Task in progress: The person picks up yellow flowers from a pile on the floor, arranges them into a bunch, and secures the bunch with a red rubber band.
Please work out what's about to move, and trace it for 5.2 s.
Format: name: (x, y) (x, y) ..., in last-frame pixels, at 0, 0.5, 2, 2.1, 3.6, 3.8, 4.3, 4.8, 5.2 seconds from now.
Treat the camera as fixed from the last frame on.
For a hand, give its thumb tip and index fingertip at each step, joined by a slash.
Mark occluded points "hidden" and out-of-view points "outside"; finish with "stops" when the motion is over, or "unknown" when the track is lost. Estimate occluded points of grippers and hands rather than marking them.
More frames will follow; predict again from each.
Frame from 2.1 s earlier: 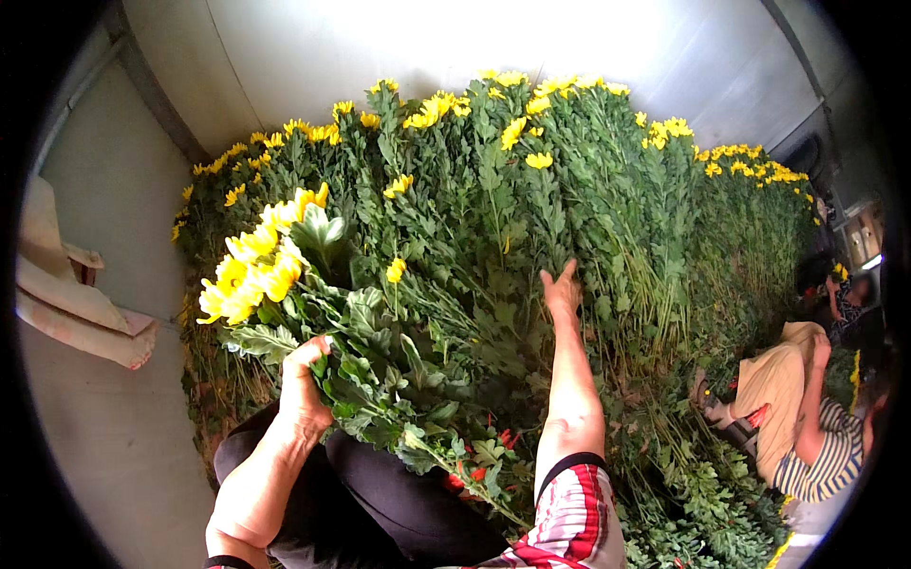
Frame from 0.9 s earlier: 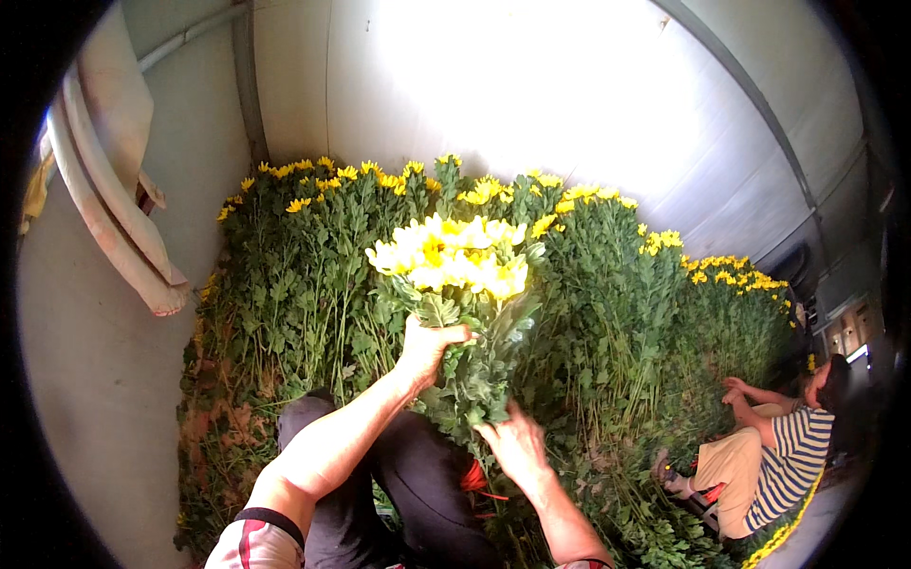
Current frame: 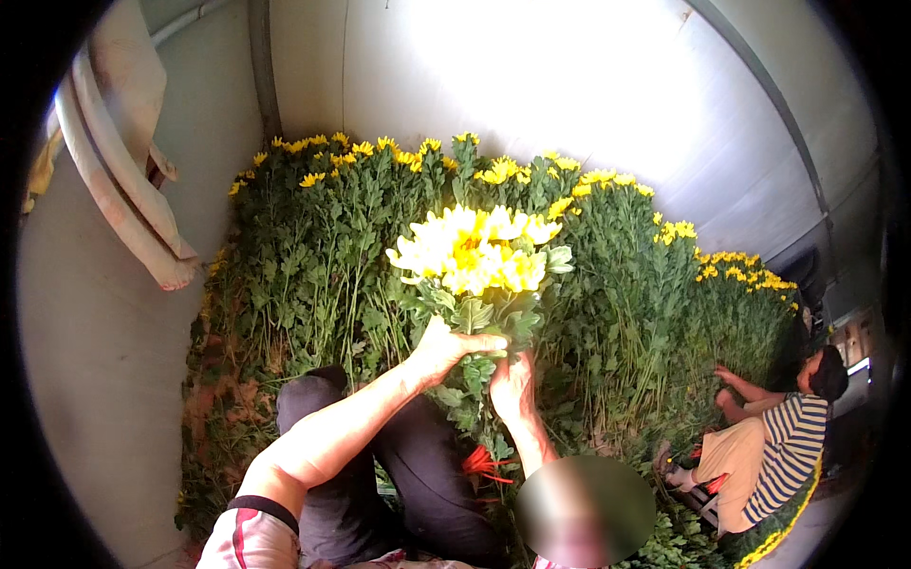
bunch of yellow chrysanthemums: (477, 313) (371, 320) (454, 283) (454, 284) (393, 290) (375, 292) (392, 278) (363, 285) (396, 280)
handful of yellow flower stems: hidden hidden (609, 286) (583, 291) hidden hidden hidden hidden hidden
leafy stem with small yellow flower: hidden hidden hidden hidden hidden hidden (529, 268) (527, 264) (573, 274)
left hand: (502, 345)/(499, 312) (362, 323)/(365, 312) (469, 286)/(468, 281) (470, 286)/(470, 280) (381, 298)/(376, 283) (355, 311)/(350, 303) (381, 292)/(379, 292) (344, 302)/(342, 297) (379, 299)/(376, 277)
right hand: (500, 345)/(499, 329) (445, 324)/(434, 293) (578, 378)/(580, 351) (558, 379)/(561, 351) (530, 318)/(542, 301) (513, 312)/(524, 306) (474, 300)/(488, 286) (511, 299)/(534, 294) (558, 315)/(574, 299)

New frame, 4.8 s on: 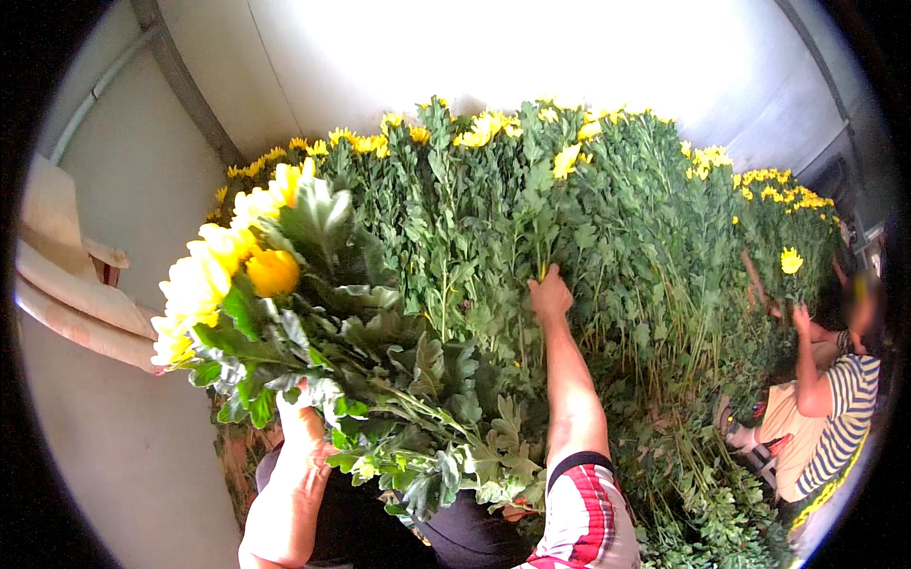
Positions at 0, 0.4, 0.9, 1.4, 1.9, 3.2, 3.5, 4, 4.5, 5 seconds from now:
bunch of yellow chrysanthemums: (327, 341) (362, 330) (326, 355) (380, 323) (444, 363) hidden (469, 530) (392, 527) outside (423, 561)
leafy stem with small yellow flower: (545, 235) (602, 248) (394, 260) stops
single yellow flower stem: hidden hidden (491, 331) (577, 265) hidden hidden hidden hidden hidden hidden
left hand: (308, 373)/(309, 361) (345, 363)/(340, 329) (299, 380)/(295, 357) (387, 365)/(379, 331) (461, 412)/(453, 369) unknown
right hand: (533, 281)/(560, 269) (591, 303)/(608, 278) (525, 359)/(541, 326) (579, 324)/(576, 309) (469, 494)/(573, 368) unknown

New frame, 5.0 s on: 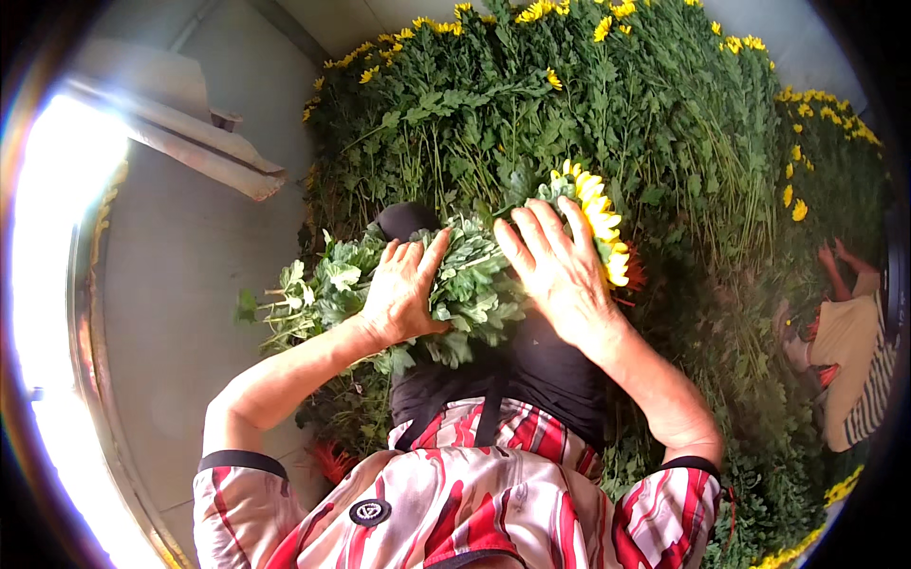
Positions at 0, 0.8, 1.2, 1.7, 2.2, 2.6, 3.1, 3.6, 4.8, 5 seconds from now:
bunch of yellow chrysanthemums: (463, 277) (505, 233) (448, 202) (415, 205) (330, 158) (469, 209) (477, 213) (359, 161) (476, 252) (501, 256)
red tie band: hidden hidden hidden (638, 272) (510, 145) (533, 209) (557, 289) (492, 195) (452, 218) (412, 201)
left hand: (440, 330)/(439, 227) (448, 289)/(455, 248) (423, 251)/(424, 223) (387, 223)/(393, 226) (306, 248)/(312, 240) (422, 257)/(439, 228) (468, 243)/(481, 215) (320, 214)/(326, 211) (502, 244)/(492, 234) (486, 257)/(486, 244)
right hand: (523, 270)/(505, 227) (464, 269)/(469, 244) (568, 311)/(564, 304) (651, 271)/(645, 271) (491, 254)/(488, 243) (489, 324)/(490, 318) (583, 254)/(566, 255) (480, 209)/(476, 203) (453, 183)/(448, 186) (413, 219)/(424, 212)

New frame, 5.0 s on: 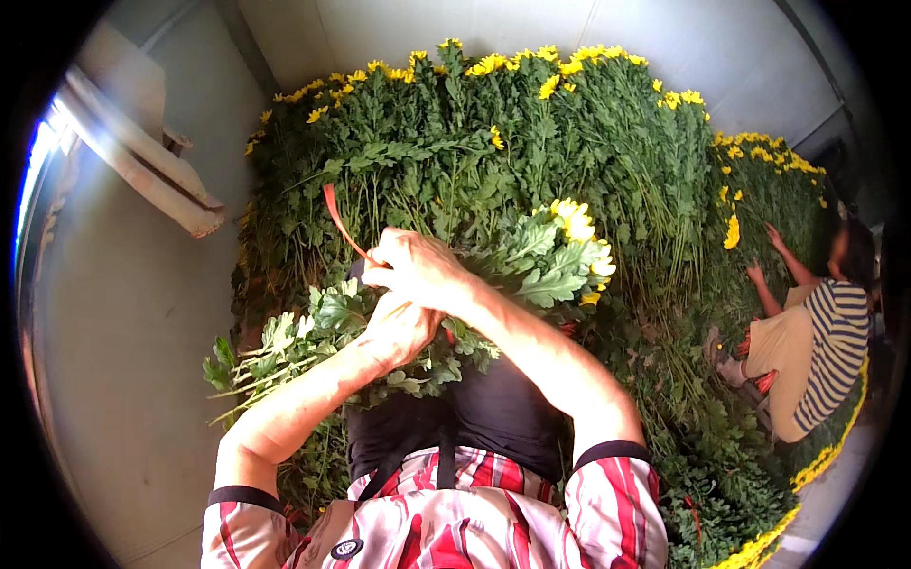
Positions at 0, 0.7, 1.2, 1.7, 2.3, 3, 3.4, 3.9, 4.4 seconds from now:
red tie band: (367, 256) (473, 267) (427, 285) (436, 289) (436, 315) (439, 320) (440, 323) (425, 311) (450, 271)
left hand: (436, 312)/(436, 300) (443, 328)/(448, 301) (419, 256)/(425, 281) (424, 267)/(427, 256) (386, 270)/(380, 289) (455, 339)/(451, 324) (439, 318)/(447, 312) (441, 292)/(447, 287) (437, 324)/(448, 314)
right hand: (372, 276)/(380, 268) (508, 241)/(468, 269) (428, 310)/(439, 294) (447, 271)/(440, 275) (477, 362)/(485, 360) (456, 312)/(466, 317) (461, 325)/(462, 308) (452, 318)/(456, 310) (457, 312)/(463, 313)

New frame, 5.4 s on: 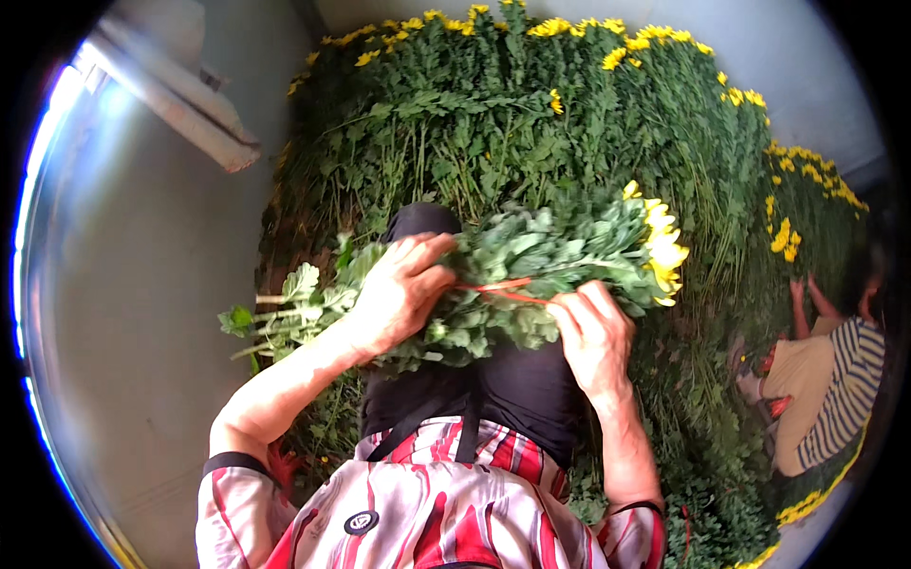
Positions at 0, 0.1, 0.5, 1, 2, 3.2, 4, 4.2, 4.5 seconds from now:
bunch of yellow chrysanthemums: (477, 284) (456, 281) (420, 246) (526, 182) (709, 430) (574, 531) hidden hidden hidden
red tie band: (491, 289) (488, 278) hidden hidden (712, 354) hidden hidden hidden hidden
leafy stem with small yellow flower: (448, 102) (448, 102) (448, 102) (448, 102) (448, 102) (448, 102) (448, 102) (371, 82) (405, 50)
left hand: (444, 286)/(451, 269) (463, 301)/(462, 268) (516, 400)/(529, 366) (328, 186)/(319, 113) (336, 114)/(346, 100) (537, 229)/(543, 219) (535, 123)/(527, 118) (519, 106)/(512, 103) (513, 97)/(505, 96)
right hand: (555, 311)/(564, 302) (539, 328)/(551, 296) (572, 261)/(532, 216) (662, 281)/(666, 228) (700, 389)/(701, 360) (631, 439)/(655, 420) (494, 100)/(494, 117) (490, 88)/(489, 102) (532, 15)/(534, 19)

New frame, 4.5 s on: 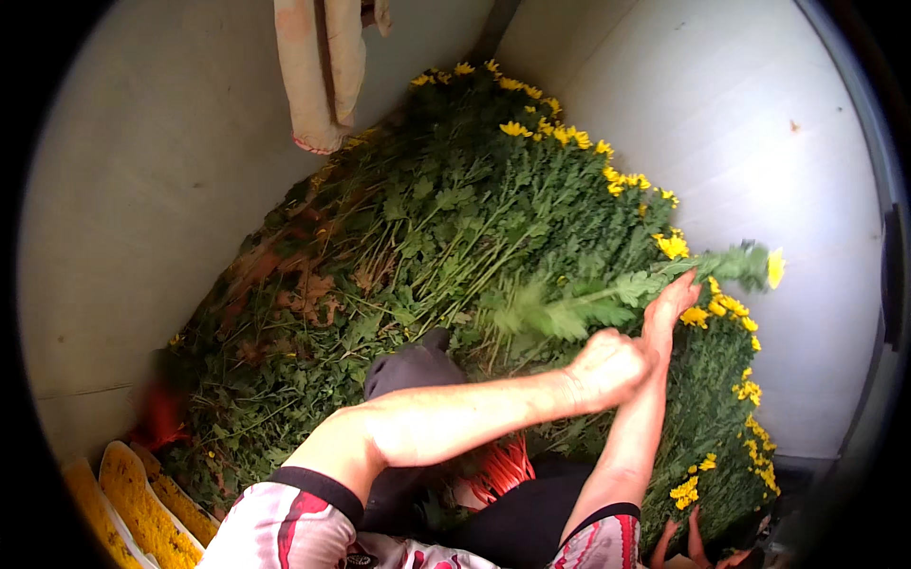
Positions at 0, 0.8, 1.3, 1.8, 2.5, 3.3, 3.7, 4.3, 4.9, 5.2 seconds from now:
armful of leafy flower stems: (520, 220) (520, 220) (519, 237) (573, 240) (560, 274) hidden hidden hidden hidden hidden
large armful of leafy flower stems: (420, 192) (420, 192) (420, 192) (420, 192) (420, 192) (445, 200) (457, 204) (464, 199) (516, 182) (636, 276)
left hand: (636, 375)/(631, 368) (492, 267)/(485, 237) (502, 249)/(477, 225) (564, 302)/(538, 261) (545, 346)/(552, 301) (419, 197)/(388, 188) (397, 179)/(377, 175) (460, 185)/(432, 174) (513, 196)/(487, 162) (632, 314)/(623, 268)
right hand: (696, 268)/(691, 265) (519, 250)/(541, 261) (508, 258)/(526, 279) (544, 267)/(545, 266) (646, 408)/(672, 420) (466, 228)/(474, 240) (503, 245)/(499, 255) (471, 209)/(490, 206) (494, 232)/(529, 204) (601, 342)/(621, 317)

